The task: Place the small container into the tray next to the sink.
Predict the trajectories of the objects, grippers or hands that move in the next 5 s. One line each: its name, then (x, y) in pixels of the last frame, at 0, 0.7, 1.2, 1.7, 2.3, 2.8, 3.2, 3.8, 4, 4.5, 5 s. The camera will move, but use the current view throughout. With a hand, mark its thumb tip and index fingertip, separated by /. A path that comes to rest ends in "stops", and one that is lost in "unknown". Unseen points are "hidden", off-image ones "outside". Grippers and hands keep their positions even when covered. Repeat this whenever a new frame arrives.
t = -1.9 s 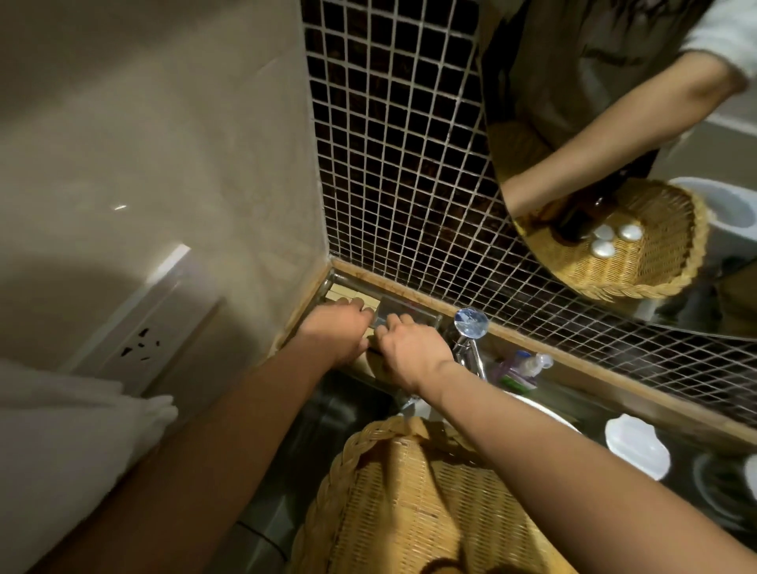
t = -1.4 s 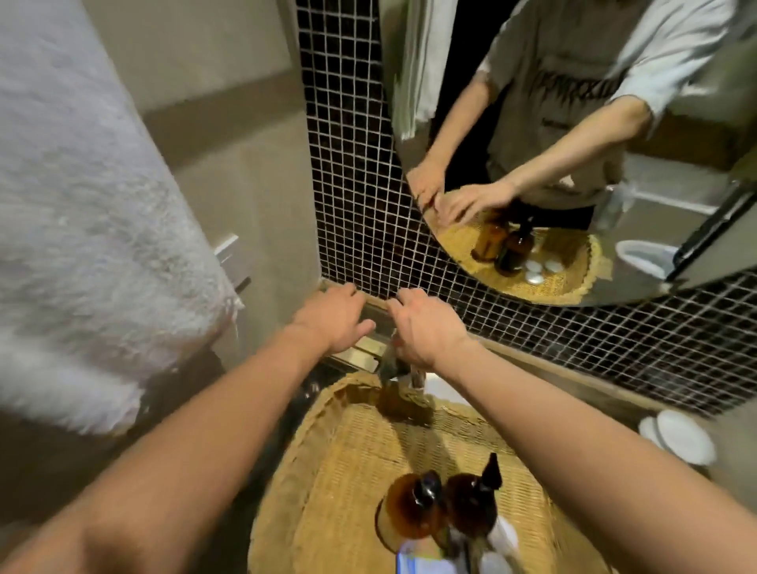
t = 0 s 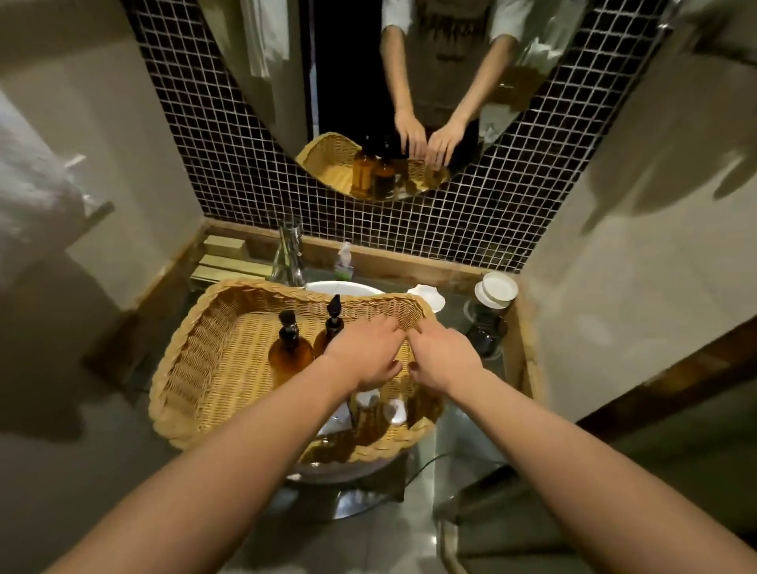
small round white soap: (373, 374) (371, 374) (378, 361) (385, 348) (431, 283) (435, 283) (431, 292) (426, 304) (427, 301) stops
small round white soap: (368, 398) hidden hidden (380, 367) (420, 281) (425, 269) (422, 282) (419, 301) (421, 300) (416, 296) (416, 296)
left hand: (405, 360)/(401, 336) (364, 401)/(371, 383) (360, 400)/(368, 385) (377, 378)/(379, 345) (420, 284)/(419, 264) (422, 269)/(426, 255) (419, 280)/(425, 268) (414, 294)/(426, 284) (413, 294)/(427, 282) (425, 267)/(426, 258) (414, 295)/(405, 277)
right hand: (407, 361)/(409, 340) (389, 377)/(379, 361) (381, 377)/(368, 366) (389, 346)/(383, 332) (439, 289)/(433, 270) (439, 280)/(437, 269) (421, 299)/(421, 290) (431, 301)/(426, 289) (432, 301)/(428, 289) (429, 275)/(432, 263) (417, 299)/(413, 284)

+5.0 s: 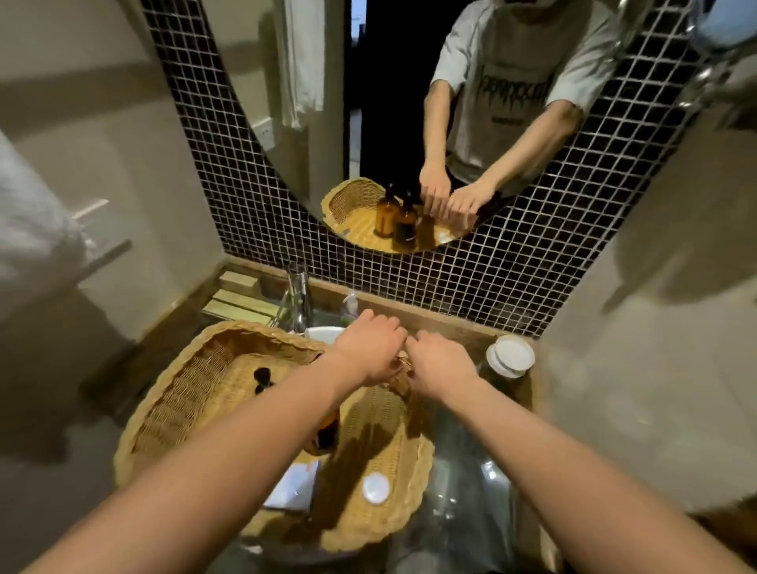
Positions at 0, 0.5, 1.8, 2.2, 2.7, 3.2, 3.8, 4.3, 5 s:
small round white soap: (376, 488) hidden (436, 353) (449, 332) (433, 351) stops
left hand: (405, 362)/(399, 340) (354, 468)/(350, 439) (424, 352)/(423, 331) (425, 324)/(425, 312) (420, 340)/(422, 336) (419, 346)/(428, 336) (417, 349)/(423, 337) (433, 352)/(438, 339) (432, 355)/(430, 347)
right hand: (409, 366)/(408, 348) (371, 488)/(370, 454) (439, 364)/(439, 342) (450, 344)/(454, 321) (428, 348)/(438, 338) (437, 361)/(443, 346) (442, 363)/(445, 343) (439, 355)/(441, 344) (437, 358)/(443, 345)

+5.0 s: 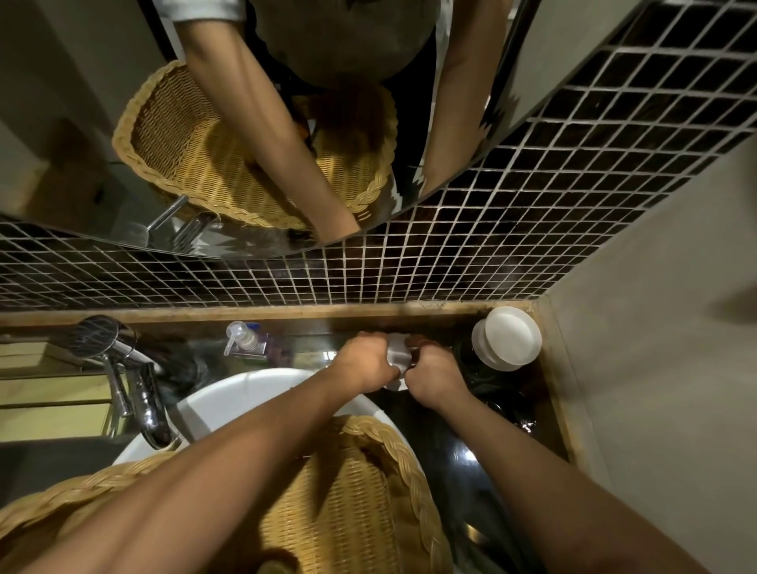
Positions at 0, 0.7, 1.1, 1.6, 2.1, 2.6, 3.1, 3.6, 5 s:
blue and white packet: outside outside outside outside outside outside outside outside (325, 358)
left hand: (397, 367)/(388, 347) (399, 375)/(395, 362) (381, 366)/(375, 339) (310, 507)/(290, 453) outside outside outside outside (318, 371)/(322, 354)
right hand: (404, 368)/(406, 338) (409, 369)/(404, 353) (399, 368)/(391, 337) (317, 521)/(307, 460) outside outside outside outside (336, 357)/(322, 343)

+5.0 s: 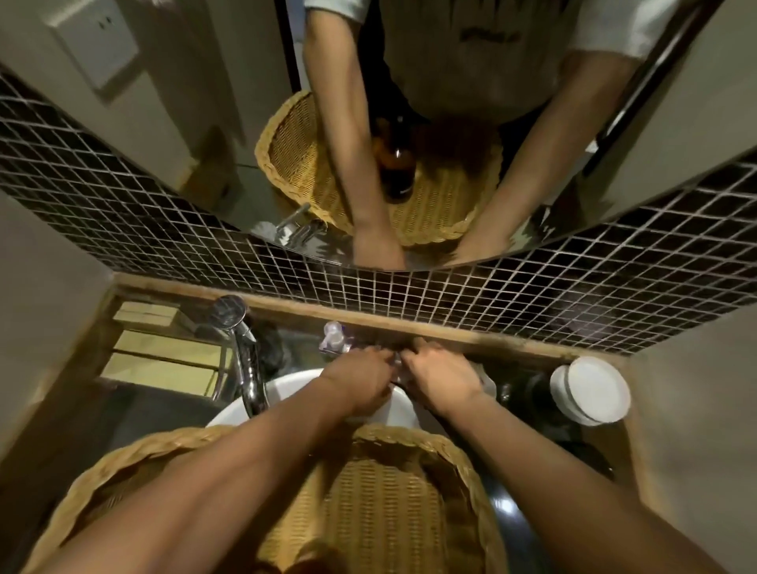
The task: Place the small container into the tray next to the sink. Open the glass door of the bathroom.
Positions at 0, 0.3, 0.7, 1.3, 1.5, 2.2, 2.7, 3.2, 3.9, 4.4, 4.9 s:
blue and white packet: (399, 370) (400, 368) (401, 364) (399, 388) stops
left hand: (393, 382)/(396, 366) (395, 379)/(392, 370) (399, 376)/(391, 372) (414, 372)/(397, 344) (426, 402)/(402, 348) unknown
right hand: (410, 372)/(398, 356) (411, 376)/(402, 367) (407, 378)/(404, 372) (413, 374)/(421, 355) (423, 409)/(440, 363) unknown

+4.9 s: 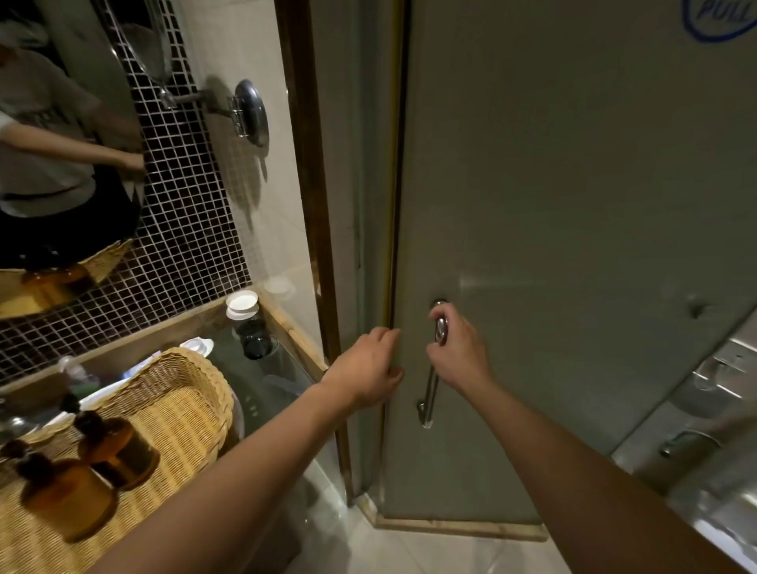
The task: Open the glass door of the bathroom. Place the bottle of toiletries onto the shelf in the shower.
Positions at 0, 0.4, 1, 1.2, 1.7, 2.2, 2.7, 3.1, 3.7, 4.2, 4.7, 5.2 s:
frosted glass shower door: (550, 266) (586, 296) outside outside hidden hidden hidden outside outside outside stops
left hand: (404, 365)/(399, 321) (413, 342)/(404, 327) (477, 457)/(475, 448) (563, 563)/(562, 532) outside outside outside outside outside outside (501, 573)/(480, 488) (177, 483)/(162, 436)
right hand: (433, 350)/(429, 321) (449, 387)/(464, 336) (546, 511)/(539, 457) outside/(630, 547) outside outside outside outside outside outside outside/(538, 500) (190, 484)/(206, 408)

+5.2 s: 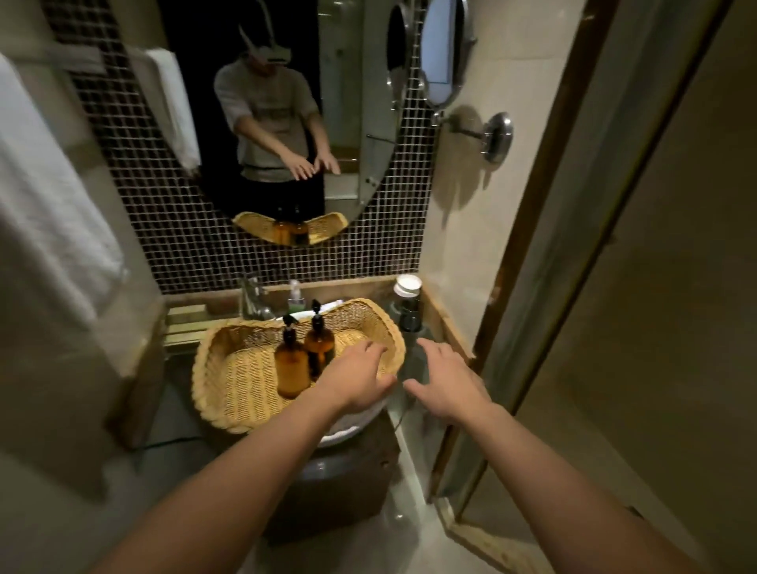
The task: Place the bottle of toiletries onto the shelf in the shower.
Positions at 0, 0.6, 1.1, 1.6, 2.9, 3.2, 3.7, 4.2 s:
amber pump bottle with yellow label: (292, 367) (292, 367) (296, 361) (301, 338) (622, 370) (697, 381) (721, 319) (676, 266)
amber pump bottle with dark label: (319, 350) (319, 350) (318, 348) (328, 336) (664, 397) (747, 413) (755, 347) (699, 278)
left hand: (396, 372)/(386, 341) (291, 352)/(271, 328) (307, 368)/(293, 341) (312, 345)/(301, 322) (654, 382)/(644, 351) (738, 393)/(728, 360) (754, 323)/(748, 305) (702, 267)/(687, 242)
right hand: (402, 377)/(419, 334) (323, 346)/(333, 313) (306, 355)/(314, 333) (315, 343)/(323, 321) (649, 391)/(665, 385) (732, 398)/outside (744, 330)/outside (692, 268)/(706, 252)

